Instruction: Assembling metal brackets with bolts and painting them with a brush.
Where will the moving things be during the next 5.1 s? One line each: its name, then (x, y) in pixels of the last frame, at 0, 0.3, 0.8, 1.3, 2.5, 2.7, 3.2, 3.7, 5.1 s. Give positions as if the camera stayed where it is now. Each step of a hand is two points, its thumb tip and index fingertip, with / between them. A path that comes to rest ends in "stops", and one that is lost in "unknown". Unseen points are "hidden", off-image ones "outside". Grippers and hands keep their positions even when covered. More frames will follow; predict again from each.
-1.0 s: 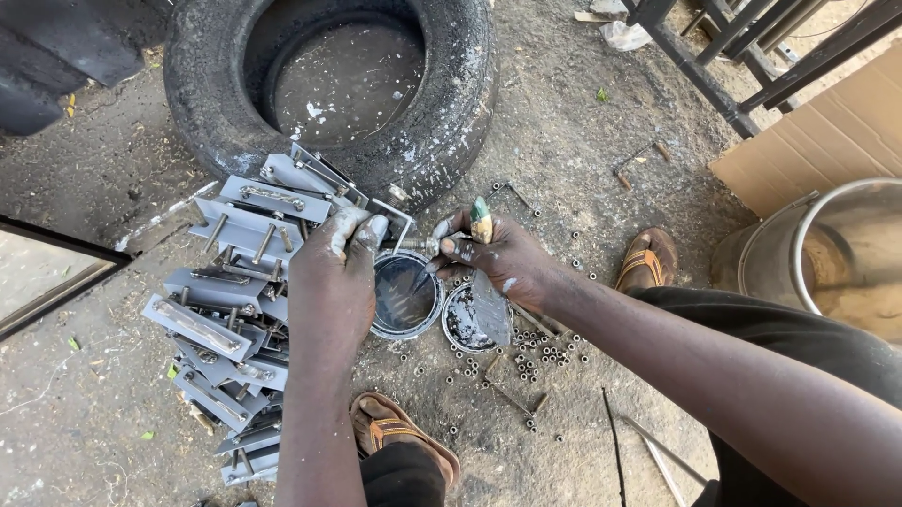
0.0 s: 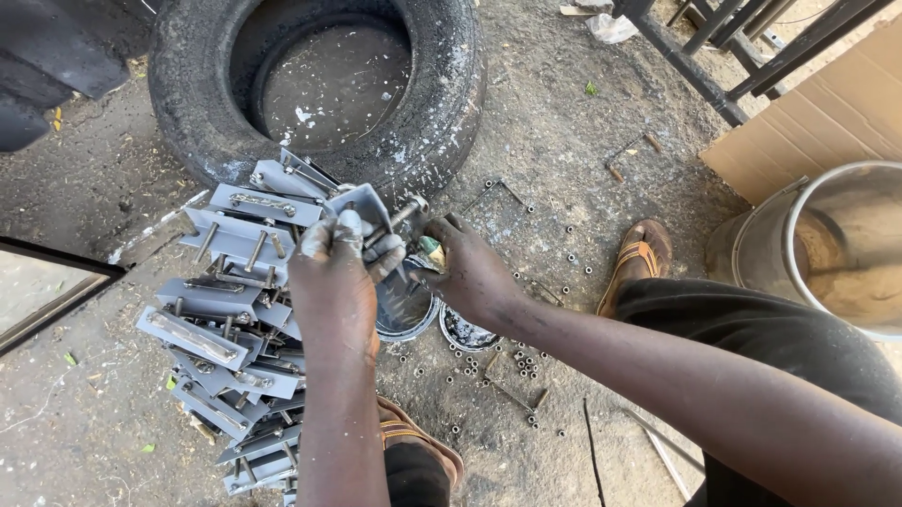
gray metal angle bracket with bolts: (369, 221) (374, 228) (376, 244) (405, 238) (400, 224) (382, 234) (317, 309) (331, 303) (182, 391)
paintbrush with green-tipped handle: (435, 258) (435, 250) (446, 284) (515, 179) (462, 166) (486, 144) (414, 291) (405, 300) (452, 323)
left hand: (347, 219)/(366, 222) (353, 221)/(365, 223) (356, 252)/(357, 236) (399, 247)/(405, 250) (397, 236)/(404, 246) (368, 242)/(380, 250) (283, 321)/(303, 314) (306, 313)/(335, 313) (221, 408)/(235, 411)
right hand: (412, 273)/(419, 231) (433, 282)/(428, 272) (437, 305)/(429, 290) (513, 163)/(524, 165) (480, 182)/(455, 162) (490, 138)/(487, 129) (386, 327)/(372, 283) (371, 327)/(381, 289) (434, 334)/(438, 316)

